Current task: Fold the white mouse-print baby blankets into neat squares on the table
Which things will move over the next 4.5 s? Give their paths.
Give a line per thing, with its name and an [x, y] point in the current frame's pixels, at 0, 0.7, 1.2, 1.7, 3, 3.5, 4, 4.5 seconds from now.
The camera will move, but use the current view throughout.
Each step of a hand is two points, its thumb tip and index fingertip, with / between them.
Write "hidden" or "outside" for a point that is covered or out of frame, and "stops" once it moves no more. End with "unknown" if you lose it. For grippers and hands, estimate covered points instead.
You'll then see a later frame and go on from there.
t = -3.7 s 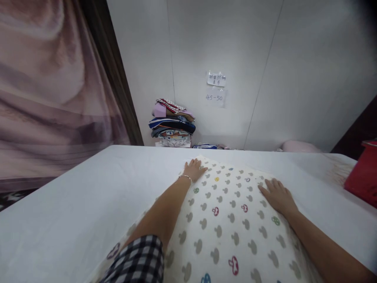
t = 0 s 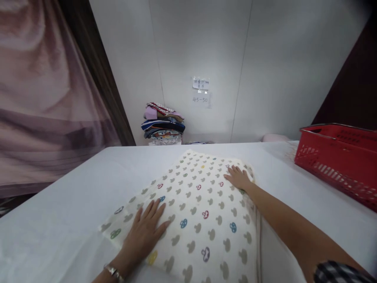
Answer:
white patterned baby blanket: [197, 204] [197, 204] [199, 204] [200, 204] [199, 213] [199, 212] [195, 217] [195, 206]
left hand: [164, 224]/[165, 205] [164, 226]/[166, 205] [174, 192]/[172, 181] [173, 183]/[170, 175] [164, 237]/[165, 214] [174, 282]/[181, 241] outside/[231, 269] [253, 221]/[247, 216]
right hand: [227, 175]/[229, 169] [209, 164]/[212, 160] [219, 164]/[222, 160] [226, 163]/[228, 159] [230, 258]/[222, 226] unknown

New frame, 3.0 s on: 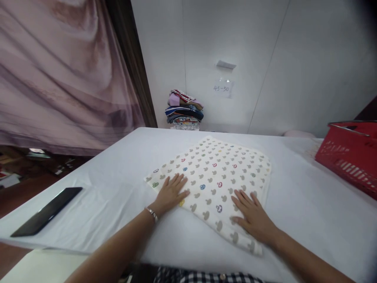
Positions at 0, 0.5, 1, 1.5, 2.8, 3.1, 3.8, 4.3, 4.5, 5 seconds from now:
left hand: [187, 192]/[187, 179] [195, 218]/[200, 195] [237, 227]/[238, 216] [259, 195]/[255, 192] [258, 193]/[255, 192] [252, 183]/[251, 184] [255, 186]/[255, 185] [264, 198]/[258, 197] [257, 199]/[256, 197] [263, 199]/[259, 195]

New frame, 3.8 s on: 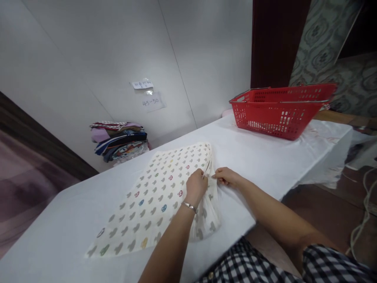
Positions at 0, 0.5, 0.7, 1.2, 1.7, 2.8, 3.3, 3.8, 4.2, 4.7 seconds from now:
left hand: [203, 178]/[203, 177] [214, 182]/[211, 183] [211, 186]/[210, 184] [214, 184]/[211, 182] [199, 180]/[200, 179] [210, 185]/[212, 182] [211, 195]/[212, 182] [218, 210]/[219, 197] [228, 237]/[219, 224] [231, 241]/[226, 244]

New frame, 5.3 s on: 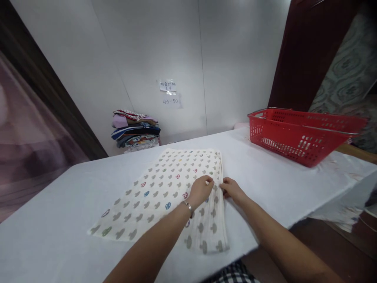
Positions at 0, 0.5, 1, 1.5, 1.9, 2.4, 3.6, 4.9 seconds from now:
left hand: [213, 183]/[214, 184] [216, 178]/[215, 181] [216, 180]/[215, 182] [219, 182]/[219, 173] [225, 171]/[220, 173] [219, 168]/[219, 169] [220, 174]/[220, 168] [232, 209]/[226, 202]
right hand: [220, 187]/[222, 185] [217, 186]/[214, 185] [218, 163]/[220, 166] [223, 162]/[223, 165] stops

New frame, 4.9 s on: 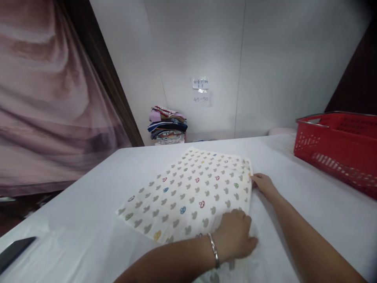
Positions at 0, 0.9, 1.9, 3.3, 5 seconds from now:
white patterned baby blanket: [194, 197] [190, 192] [191, 194] [205, 199] [195, 200]
left hand: [258, 241]/[251, 227] [246, 182]/[243, 182] [253, 185]/[249, 183] [138, 201]/[133, 205] [120, 181]/[123, 176]
right hand: [251, 177]/[251, 179] [242, 166]/[245, 169] [250, 163]/[250, 161] unknown

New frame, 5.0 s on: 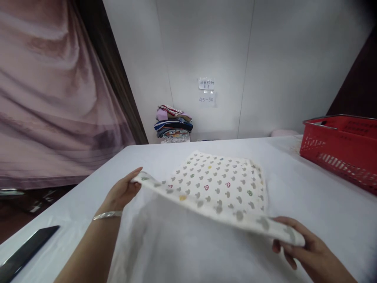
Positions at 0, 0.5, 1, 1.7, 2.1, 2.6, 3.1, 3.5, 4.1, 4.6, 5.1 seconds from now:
white patterned baby blanket: [213, 193] [222, 173] [226, 175] [223, 173] [223, 174] [219, 193] stops
left hand: [139, 174]/[141, 169] [187, 144]/[189, 144] [192, 149]/[188, 147] [181, 164]/[178, 166] [181, 167]/[177, 167] [163, 197]/[160, 191] [191, 196]/[188, 183] [191, 171]/[189, 166] [187, 167]/[186, 163] [211, 176]/[206, 168] [207, 174]/[206, 169]
right hand: [281, 246]/[271, 225] [260, 164]/[259, 163] [256, 161]/[262, 158] [262, 189]/[270, 182] [262, 192]/[267, 181] [284, 208]/[281, 194] [248, 196]/[249, 186] [255, 171]/[255, 163] [253, 168]/[251, 165] unknown

